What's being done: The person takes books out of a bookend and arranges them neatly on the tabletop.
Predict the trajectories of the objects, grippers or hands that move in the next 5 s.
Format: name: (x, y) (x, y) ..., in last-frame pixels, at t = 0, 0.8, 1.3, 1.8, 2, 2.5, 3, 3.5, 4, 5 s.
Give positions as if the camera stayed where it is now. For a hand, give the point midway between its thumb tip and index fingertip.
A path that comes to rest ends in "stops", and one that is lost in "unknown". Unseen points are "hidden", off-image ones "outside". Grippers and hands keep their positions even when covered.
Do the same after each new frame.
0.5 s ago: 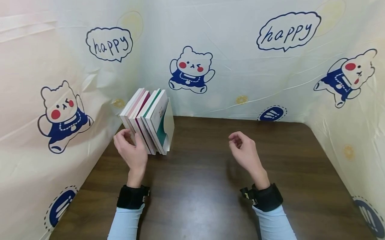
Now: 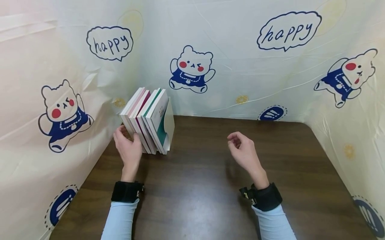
yellow and white book: (131, 110) (131, 110) (130, 110) (130, 110) (130, 111) (128, 120) (127, 121) (125, 124) (125, 125) (124, 133)
left hand: (123, 129) (126, 130) (125, 130) (126, 129) (125, 130) (123, 132) (125, 133) (122, 137) (125, 133) (120, 141)

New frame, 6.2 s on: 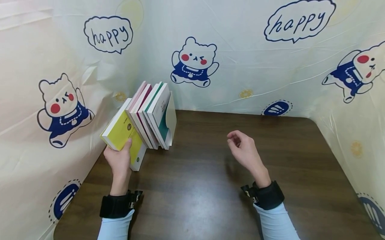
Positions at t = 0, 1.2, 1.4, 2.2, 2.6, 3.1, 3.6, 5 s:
yellow and white book: (123, 134) (115, 145) (115, 147) (119, 151) (126, 153) (131, 151) (139, 149) (157, 141)
left hand: (120, 135) (105, 147) (105, 149) (108, 152) (114, 153) (121, 153) (128, 150) (146, 139)

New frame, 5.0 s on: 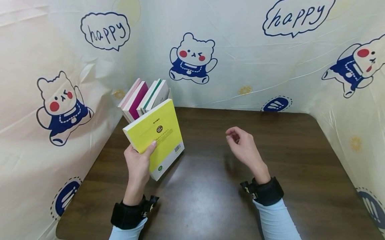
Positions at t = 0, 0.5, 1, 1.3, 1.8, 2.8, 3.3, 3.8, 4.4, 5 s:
yellow and white book: (157, 138) (164, 136) (170, 134) (173, 132) (178, 130) (186, 129) (189, 130) (193, 130) (198, 131) (203, 131)
left hand: (146, 136) (152, 132) (158, 129) (161, 127) (166, 124) (173, 121) (177, 120) (177, 119) (178, 121) (182, 122)
right hand: (221, 136) (221, 136) (220, 136) (220, 136) (219, 136) (206, 130) (202, 128) (205, 128) (210, 128) (213, 129)

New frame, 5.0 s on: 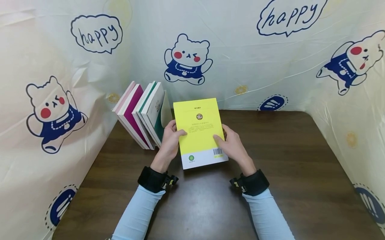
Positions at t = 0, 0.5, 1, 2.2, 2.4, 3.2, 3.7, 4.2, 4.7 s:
yellow and white book: (200, 133) (205, 132) (207, 132) (212, 137) (213, 139) (214, 141) stops
left hand: (178, 124) (181, 123) (180, 124) (191, 135) (191, 137) (193, 140) stops
right hand: (210, 131) (214, 130) (214, 133) (218, 139) (219, 140) (221, 142) stops

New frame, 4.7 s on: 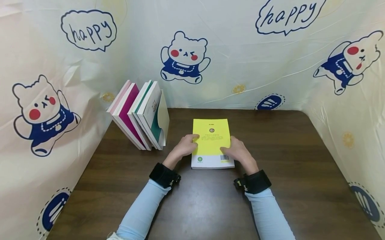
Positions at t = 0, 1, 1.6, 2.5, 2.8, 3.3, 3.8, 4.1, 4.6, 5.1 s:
left hand: (192, 140) (192, 143) (193, 144) (194, 152) (192, 158) (188, 161) (171, 150) (159, 143) (134, 136) (120, 131)

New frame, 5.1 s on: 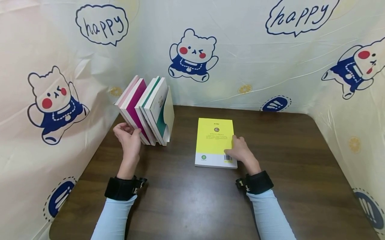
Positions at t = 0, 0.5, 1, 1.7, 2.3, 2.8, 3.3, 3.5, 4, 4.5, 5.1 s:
light pink book: (125, 95) (125, 95) (125, 95) (124, 97) (122, 109) (121, 112) (121, 115) (121, 115) (120, 118) (120, 119) (119, 122)

